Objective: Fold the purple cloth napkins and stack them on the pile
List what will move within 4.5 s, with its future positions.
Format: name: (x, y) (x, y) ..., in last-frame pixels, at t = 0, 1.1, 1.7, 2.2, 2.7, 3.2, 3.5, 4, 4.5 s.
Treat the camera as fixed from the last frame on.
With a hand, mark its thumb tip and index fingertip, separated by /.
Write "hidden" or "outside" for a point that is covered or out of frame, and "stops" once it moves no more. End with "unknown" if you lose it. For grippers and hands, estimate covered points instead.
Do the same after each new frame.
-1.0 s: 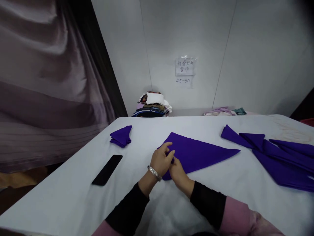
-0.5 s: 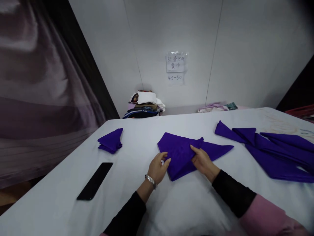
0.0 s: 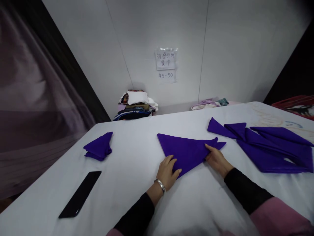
purple cloth napkin: (183, 152) (184, 149) (186, 148) (186, 148) (186, 148) (186, 148) (186, 147) (187, 148) (189, 150)
left hand: (179, 170)/(177, 160) (182, 166)/(179, 157) (186, 172)/(184, 159) (187, 172)/(185, 161) (187, 172)/(184, 161) (185, 172)/(185, 161) (185, 172)/(185, 162) (186, 172)/(185, 163) (184, 173)/(185, 166)
right hand: (205, 145)/(204, 142) (212, 141)/(212, 140) (220, 142)/(219, 136) (222, 140)/(222, 135) (224, 142)/(223, 136) (225, 138)/(225, 142) (222, 141)/(224, 144) (225, 142)/(224, 143) (225, 144)/(225, 145)

